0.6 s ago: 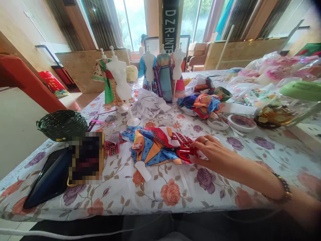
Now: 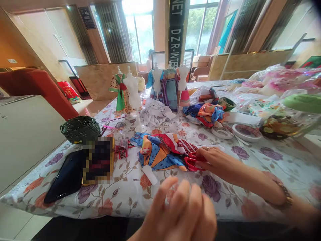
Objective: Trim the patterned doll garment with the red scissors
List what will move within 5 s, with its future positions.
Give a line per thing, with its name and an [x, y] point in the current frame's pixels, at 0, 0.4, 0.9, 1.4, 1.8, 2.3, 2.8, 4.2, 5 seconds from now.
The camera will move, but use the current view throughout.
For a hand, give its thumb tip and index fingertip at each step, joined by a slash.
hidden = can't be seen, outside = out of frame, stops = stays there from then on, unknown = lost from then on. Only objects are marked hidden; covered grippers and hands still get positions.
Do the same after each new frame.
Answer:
red-handled scissors: [193, 159] [201, 141] [211, 134] [198, 135] [195, 136] [200, 134] [198, 147] [207, 133] [205, 132]
blue, orange and red patterned doll garment: [165, 154] [164, 151] [166, 144] [161, 137] [170, 145] [179, 152] [176, 155] [180, 152] [179, 151]
left hand: [197, 198]/[201, 191] [183, 169]/[181, 152] [180, 140]/[174, 146] [172, 119]/[162, 131] [188, 139]/[186, 147] [185, 137]/[181, 137] [181, 137]/[174, 147] [182, 141]/[183, 133] [180, 135]/[181, 137]
right hand: [196, 161]/[199, 163] [204, 147]/[203, 153] [200, 141]/[201, 143] [187, 138]/[187, 144] [190, 135]/[183, 142] [191, 143]/[190, 142] [187, 156]/[189, 148] [193, 140]/[194, 139] [194, 143]/[191, 138]

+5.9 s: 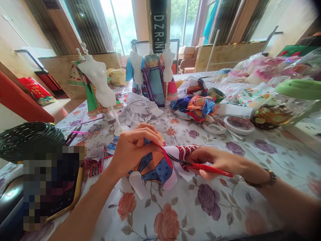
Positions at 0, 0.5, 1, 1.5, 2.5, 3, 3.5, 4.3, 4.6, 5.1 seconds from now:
red-handled scissors: [193, 165] [193, 163] [192, 164] [189, 165] [187, 174] [187, 175] stops
blue, orange and red patterned doll garment: [156, 165] [156, 165] [155, 166] [154, 167] [153, 168] [152, 168] [152, 168] [151, 169] [151, 171] [154, 172]
left hand: [164, 143]/[163, 148] [168, 145]/[166, 149] [168, 156]/[165, 150] [171, 153]/[166, 154] [161, 152]/[162, 159] [159, 155]/[162, 160] [159, 156]/[161, 160] [162, 157]/[161, 160] [159, 158]/[162, 161] [167, 166]/[168, 164]
right hand: [194, 174]/[207, 172] [198, 172]/[205, 172] [196, 174]/[200, 174] [194, 172]/[206, 174] [184, 183]/[200, 192] [186, 187]/[198, 190] [188, 185]/[200, 191] [188, 188]/[203, 196] [190, 182]/[205, 199] [189, 181]/[203, 196]

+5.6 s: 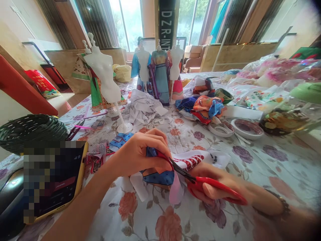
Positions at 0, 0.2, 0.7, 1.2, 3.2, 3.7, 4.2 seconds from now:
right hand: [201, 189]/[209, 199] [197, 188]/[209, 200] [204, 191]/[209, 197] [200, 191]/[207, 194] [209, 197]/[205, 199] unknown

